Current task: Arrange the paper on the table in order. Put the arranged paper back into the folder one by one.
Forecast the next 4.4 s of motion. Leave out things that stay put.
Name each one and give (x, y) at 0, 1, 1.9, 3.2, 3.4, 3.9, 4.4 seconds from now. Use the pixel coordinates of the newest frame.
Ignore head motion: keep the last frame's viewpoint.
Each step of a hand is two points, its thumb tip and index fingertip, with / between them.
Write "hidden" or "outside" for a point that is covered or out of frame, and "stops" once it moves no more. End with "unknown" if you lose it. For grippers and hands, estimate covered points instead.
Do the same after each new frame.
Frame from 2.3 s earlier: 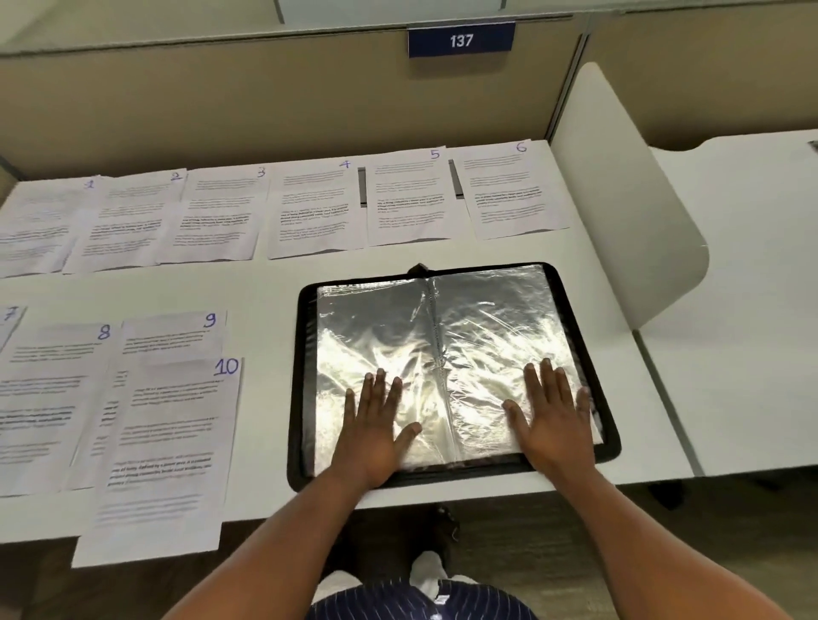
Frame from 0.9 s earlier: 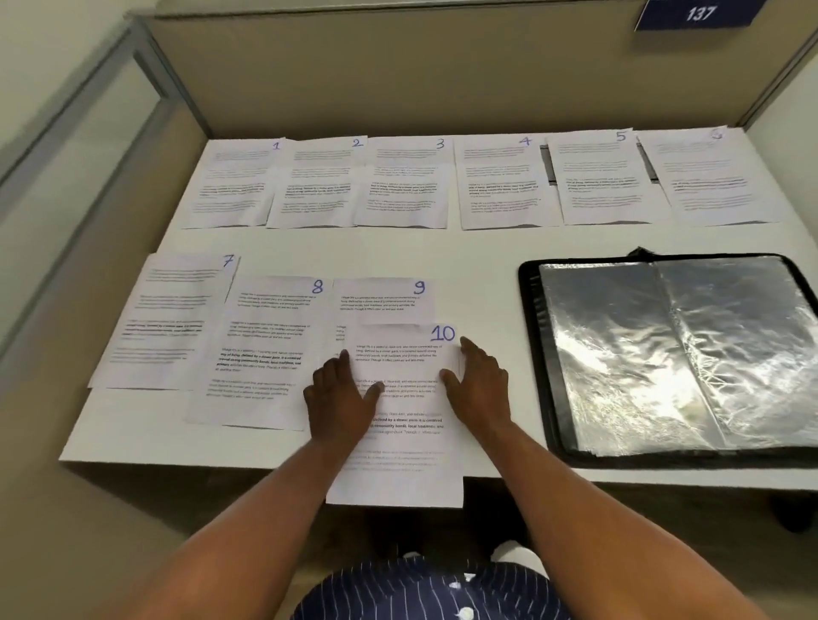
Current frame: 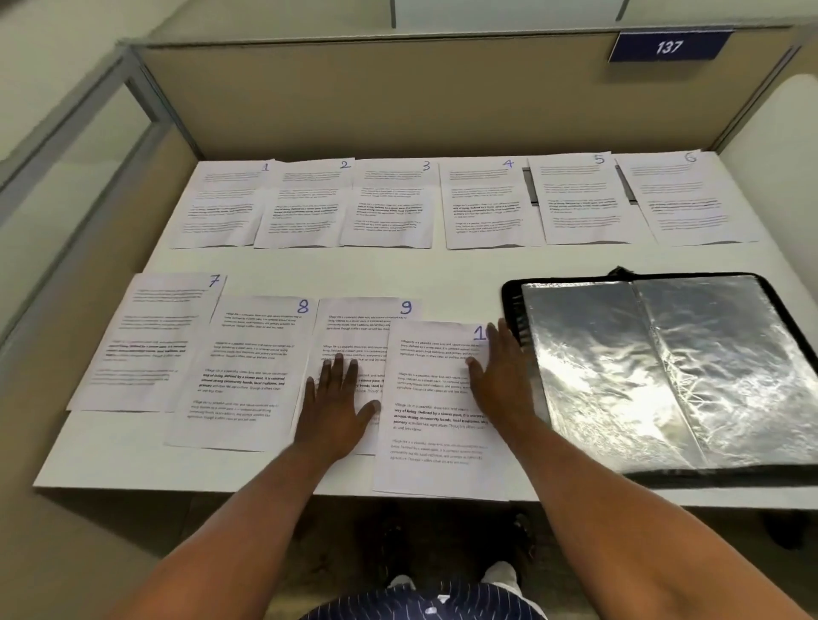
black folder with plastic sleeves: (665, 373) (665, 373) (665, 373) (665, 373) (665, 373) (665, 379) (620, 383)
left hand: (377, 399)/(351, 359) (440, 375)/(414, 321) (463, 370)/(426, 322) (467, 343)/(444, 308) (525, 377)/(502, 340) (555, 380)/(535, 345) (586, 383)/(565, 341)
right hand: (465, 364)/(488, 329) (480, 381)/(510, 335) (513, 363)/(528, 310) (496, 339)/(517, 303) (541, 359)/(558, 329) (556, 352)/(557, 332) (759, 331)/(766, 298)

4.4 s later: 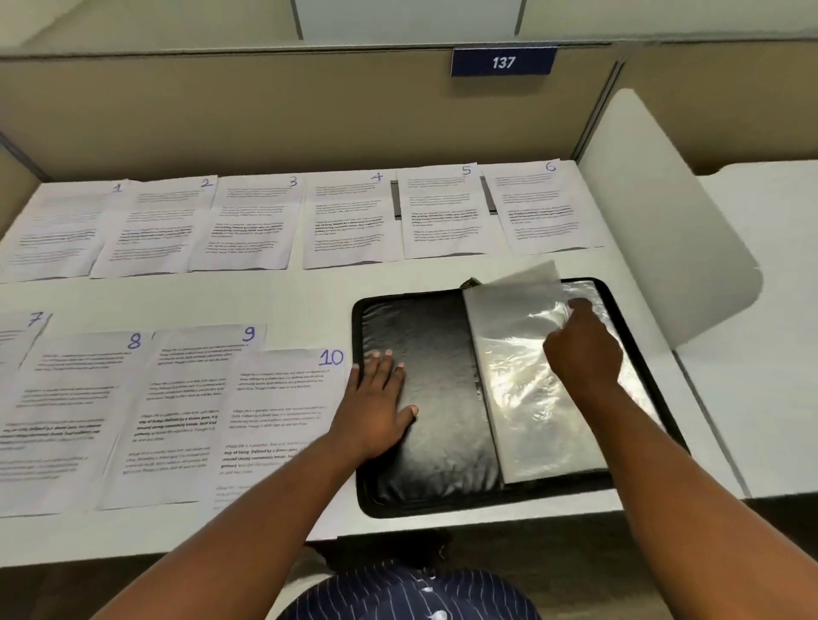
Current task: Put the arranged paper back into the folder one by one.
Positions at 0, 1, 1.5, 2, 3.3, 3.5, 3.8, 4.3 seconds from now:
black folder with plastic sleeves: (496, 390) (512, 375) stops
left hand: (415, 404)/(401, 360) (412, 405)/(395, 356) (414, 398)/(398, 349) (330, 383)/(322, 333) (36, 321)/(20, 287) (20, 298)/(5, 271) (11, 274)/outside (24, 265)/outside
right hand: (567, 341)/(576, 307) (510, 386)/(517, 352) (487, 380)/(510, 346) (388, 361)/(414, 321) (73, 320)/(109, 279) (34, 308)/(84, 276) (12, 292)/(51, 263) (39, 293)/(50, 269)

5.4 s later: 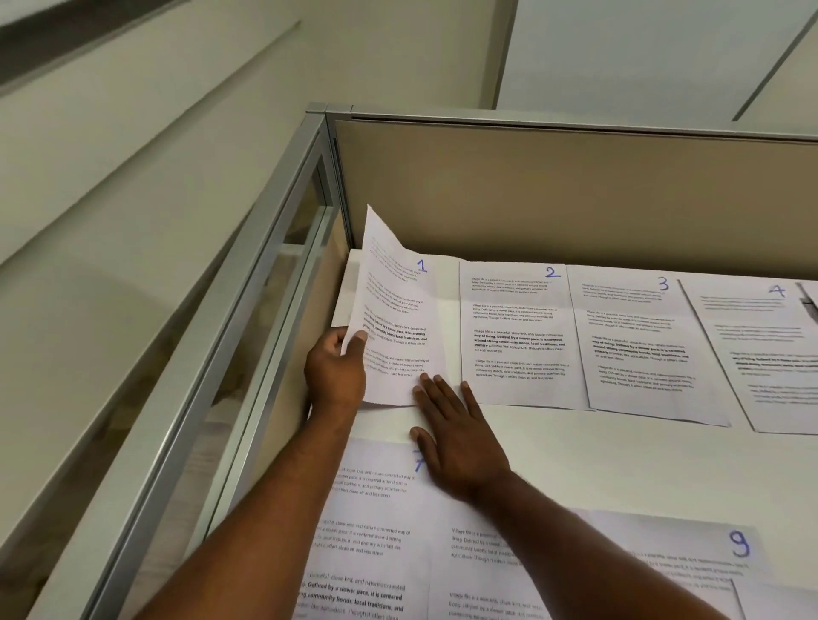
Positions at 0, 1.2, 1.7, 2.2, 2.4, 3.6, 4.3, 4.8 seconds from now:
printed sheet numbered 1: (396, 320) (667, 574) outside outside outside outside outside outside
left hand: (359, 337)/(358, 336) outside outside outside outside outside outside outside
right hand: (419, 428)/(420, 388) outside outside outside outside outside outside outside

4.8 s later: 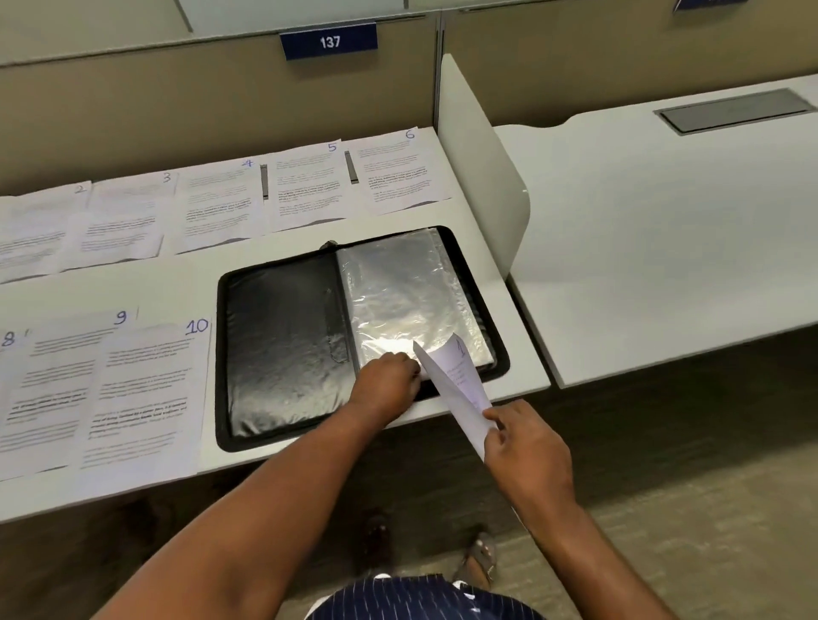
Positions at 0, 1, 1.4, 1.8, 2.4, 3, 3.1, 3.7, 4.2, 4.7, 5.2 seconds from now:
printed sheet numbered 1: (470, 403) (451, 397) (445, 402) (490, 410) (485, 407) (417, 398) (431, 405) (420, 395) (423, 426) (438, 418) (442, 413)
left hand: (417, 375)/(412, 376) (410, 352)/(409, 357) (409, 348)/(405, 353) (414, 366)/(402, 347) (401, 374)/(401, 376) (390, 367)/(392, 370) (387, 362)/(391, 364) (383, 363)/(384, 362) (393, 370)/(391, 367) (409, 370)/(406, 371) (413, 371)/(411, 369)
right hand: (490, 431)/(488, 410) (478, 437)/(472, 411) (471, 454)/(465, 428) (518, 453)/(512, 424) (512, 453)/(508, 424) (452, 449)/(443, 421) (453, 452)/(446, 425) (426, 440)/(421, 425) (459, 393)/(462, 375) (481, 406)/(494, 384) (474, 501)/(477, 502)

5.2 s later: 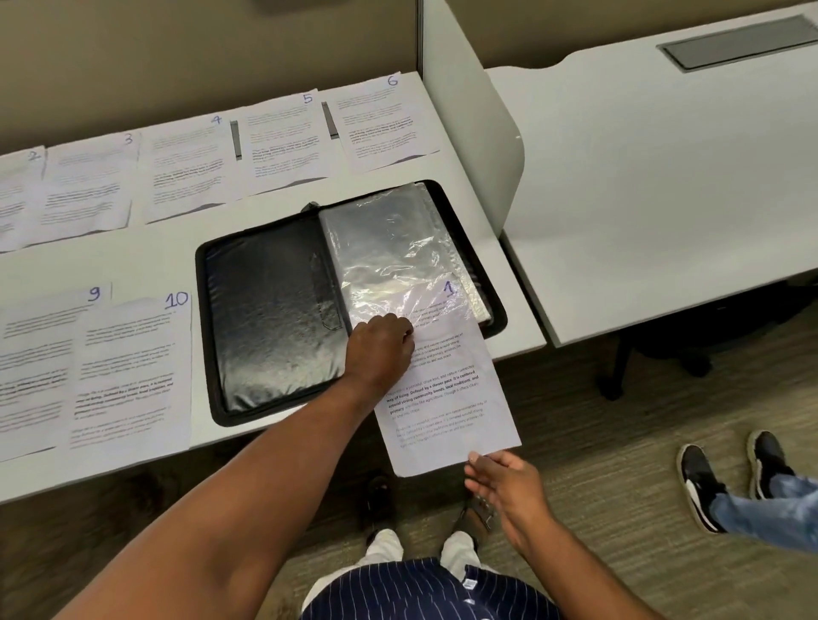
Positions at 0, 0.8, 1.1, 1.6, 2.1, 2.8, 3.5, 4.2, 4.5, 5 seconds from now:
printed sheet numbered 1: (437, 377) (434, 367) (434, 359) (410, 311) (396, 270) (395, 272) (310, 240) (305, 296) (309, 291) (309, 291)
black folder with plastic sleeves: (343, 298) (341, 299) (341, 298) (341, 296) (339, 297) (344, 300) (355, 294) (373, 289) (366, 290) (366, 290)
left hand: (406, 336)/(404, 334) (431, 333)/(428, 332) (434, 334)/(433, 337) (437, 332)/(433, 334) (437, 317)/(436, 313) (422, 310)/(417, 307) (261, 312)/(266, 325) (198, 383)/(188, 368) (210, 389)/(174, 355) (213, 424)/(155, 386)
right hand: (472, 461)/(475, 461) (481, 450)/(480, 447) (469, 442)/(470, 442) (456, 399)/(456, 397) (434, 342)/(439, 337) (449, 297)/(447, 301) (268, 336)/(278, 335) (227, 396)/(230, 347) (234, 386)/(253, 318) (210, 386)/(227, 327)

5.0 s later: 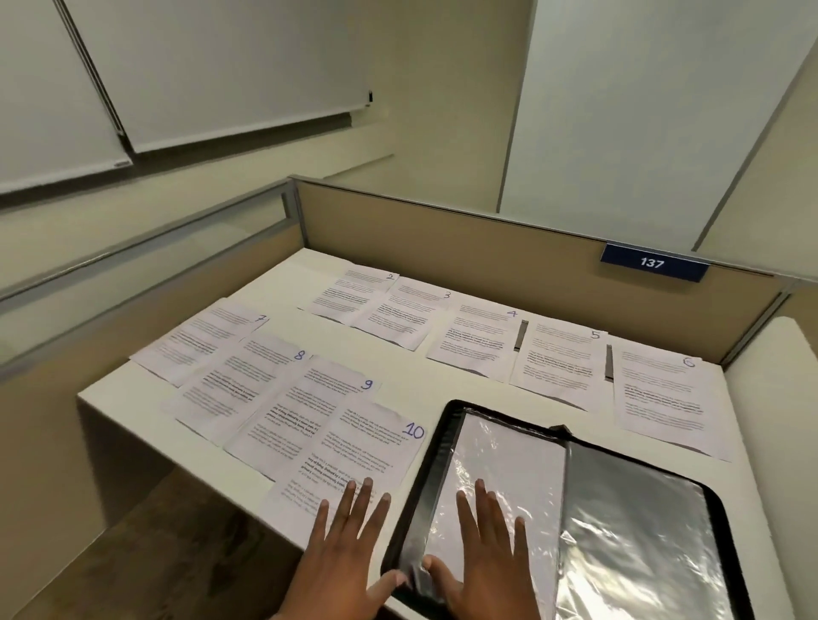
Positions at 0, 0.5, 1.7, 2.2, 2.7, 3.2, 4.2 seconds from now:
printed sheet numbered 2: (349, 294) (349, 294) (349, 294) (349, 294) (349, 294) (339, 292) (308, 299)
left hand: (401, 593)/(379, 507) (341, 501)/(323, 446) (253, 353)/(254, 323) (297, 317)/(293, 296) (317, 292)/(305, 285) (308, 290)/(306, 283) (264, 300)/(265, 296)
right hand: (421, 552)/(457, 500) (351, 478)/(387, 429) (279, 356)/(319, 335) (302, 323)/(329, 310) (310, 319)/(329, 308) (312, 321)/(326, 309) (323, 305)/(328, 296)

